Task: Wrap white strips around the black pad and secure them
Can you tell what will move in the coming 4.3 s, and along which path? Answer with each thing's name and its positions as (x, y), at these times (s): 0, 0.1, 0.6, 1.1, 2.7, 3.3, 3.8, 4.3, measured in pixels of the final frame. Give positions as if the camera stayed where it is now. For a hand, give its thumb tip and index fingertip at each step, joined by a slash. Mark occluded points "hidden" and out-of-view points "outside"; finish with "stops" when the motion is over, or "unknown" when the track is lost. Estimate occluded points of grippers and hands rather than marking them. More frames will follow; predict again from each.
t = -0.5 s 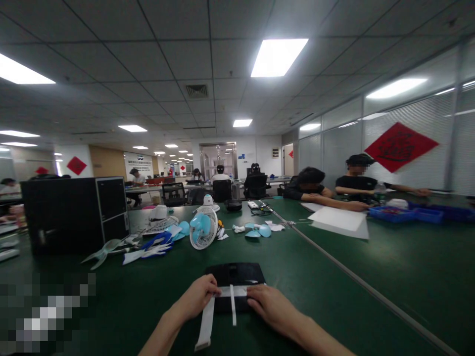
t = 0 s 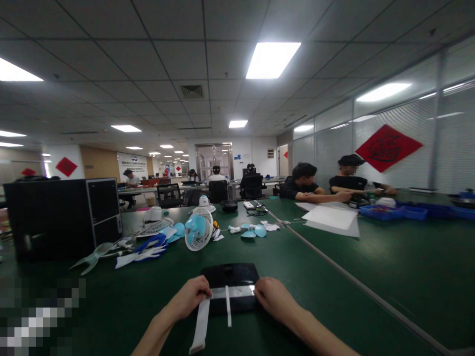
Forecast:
black pad: (229, 287) (229, 287) (229, 287) (227, 286) (326, 282) (329, 283) stops
white branched strip: (228, 292) (227, 292) (227, 292) (313, 272) (313, 272) (313, 272) (314, 273) (300, 231)
left hand: (205, 296)/(213, 299) (204, 296)/(213, 299) (202, 289)/(209, 290) (176, 279)/(179, 275) stops
right hand: (256, 290)/(255, 298) (257, 289)/(255, 298) (256, 290)/(253, 293) (236, 275)/(230, 267) (336, 266)/(343, 277) (345, 295)/(347, 293) (343, 296)/(341, 294) (315, 247)/(312, 246)

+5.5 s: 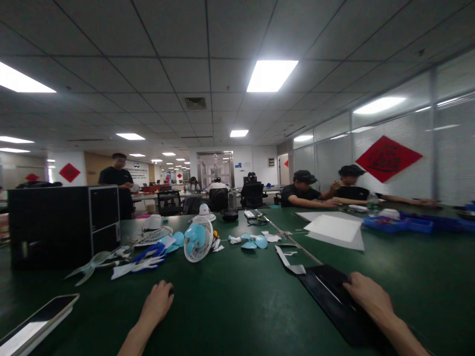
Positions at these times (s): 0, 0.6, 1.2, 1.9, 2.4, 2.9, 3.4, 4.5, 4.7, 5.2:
black pad: (338, 299) (262, 305) (222, 315) (222, 311) stops
white branched strip: (285, 260) (285, 260) (285, 260) (293, 253) (287, 240) (219, 273) (224, 311) stops
left hand: (171, 295)/(173, 289) (174, 292)/(174, 285) (204, 319)/(202, 287) (204, 310)/(201, 286) (205, 310)/(202, 285) (189, 267)/(199, 271) (210, 311)/(199, 320) (202, 318)/(200, 318) (208, 316)/(222, 312) (207, 318)/(226, 323)
right hand: (348, 281)/(349, 288) (263, 277)/(261, 277) (237, 277)/(235, 270) (300, 261)/(297, 264) (298, 249)/(294, 246) (250, 278)/(249, 282) (258, 305)/(260, 309) (257, 311)/(253, 308) (256, 311)/(253, 307) (232, 344)/(218, 341)

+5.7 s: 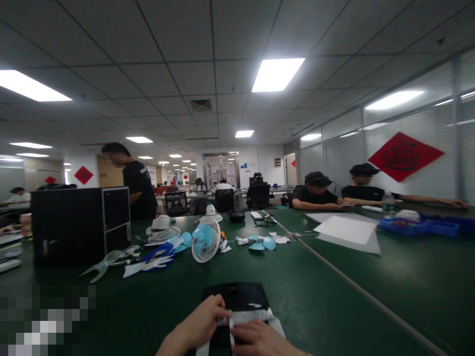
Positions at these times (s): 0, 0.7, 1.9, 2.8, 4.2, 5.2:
black pad: (235, 309) (235, 309) (235, 309) (243, 312) (354, 299) (354, 299)
white branched strip: (232, 317) (230, 316) (231, 318) (237, 313) (237, 313) (302, 254)
left hand: (215, 321)/(234, 325) (217, 320)/(230, 326) (206, 321)/(214, 320) (177, 297)/(175, 289) stops
right hand: outside/(229, 355) outside/(225, 328) (266, 324)/(259, 319) (242, 285)/(242, 278) (356, 310)/(359, 310) (292, 256)/(294, 253)

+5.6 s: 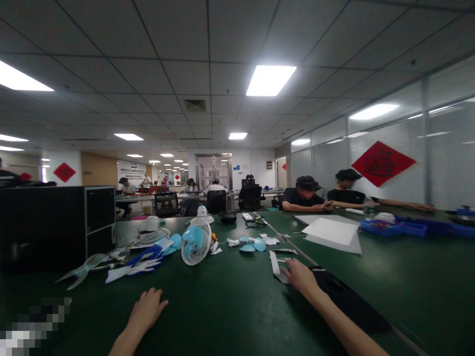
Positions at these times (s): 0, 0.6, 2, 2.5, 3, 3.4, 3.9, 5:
black pad: (340, 297) (333, 295) (223, 317) (219, 311) stops
white branched strip: (277, 265) (276, 264) (274, 256) (278, 260) (291, 248) (242, 247) (220, 282) (215, 316)
left hand: (165, 301)/(163, 293) (165, 301)/(162, 293) (204, 315)/(200, 290) (200, 310)/(195, 288) (200, 309)/(195, 287) (192, 281)/(190, 274) (198, 280)/(200, 289) (195, 319)/(188, 328)
right hand: (284, 267)/(287, 266) (340, 273)/(341, 280) (269, 272)/(268, 264) (280, 273)/(279, 272) (296, 255)/(293, 257) (266, 262)/(265, 266) (252, 289)/(249, 291) (249, 309)/(245, 308)

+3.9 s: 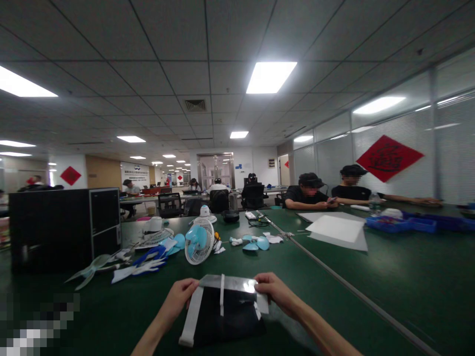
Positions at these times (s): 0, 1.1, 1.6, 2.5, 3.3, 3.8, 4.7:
white branched strip: (223, 282) (219, 315) stops
left hand: (201, 280)/(204, 289) (199, 319)/(192, 327) (200, 319)/(200, 317) (204, 321)/(219, 324) (207, 319)/(219, 325) (199, 321)/(210, 327) (192, 325)/(201, 321)
right hand: (255, 288)/(252, 290) (253, 309)/(249, 307) (254, 312)/(250, 306) outside/(216, 343) outside/(214, 324) (236, 333)/(226, 326) (256, 317)/(251, 320)

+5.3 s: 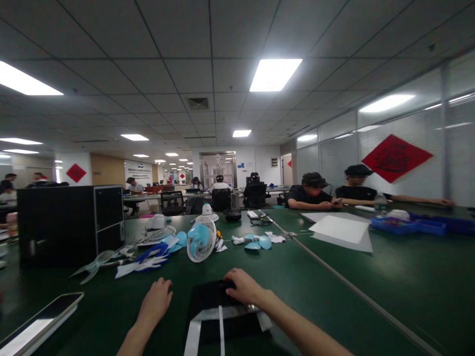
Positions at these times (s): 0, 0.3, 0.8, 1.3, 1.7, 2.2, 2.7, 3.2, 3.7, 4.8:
black pad: (223, 311) (223, 311) (289, 300) (347, 311) (347, 311) (347, 311) (347, 311) (347, 311) (347, 311) (343, 325)
white branched strip: (220, 312) (220, 312) (272, 285) (329, 298) (329, 298) (329, 298) (326, 292) (301, 243) (287, 260) (288, 262)
right hand: (230, 293)/(225, 283) (225, 292)/(223, 286) (288, 273)/(288, 273) (351, 291)/(354, 297) (370, 316)/(379, 331) (375, 339)/(372, 333) (358, 316)/(350, 316) (313, 252)/(309, 252) (291, 263)/(288, 265) (358, 310)/(357, 313)

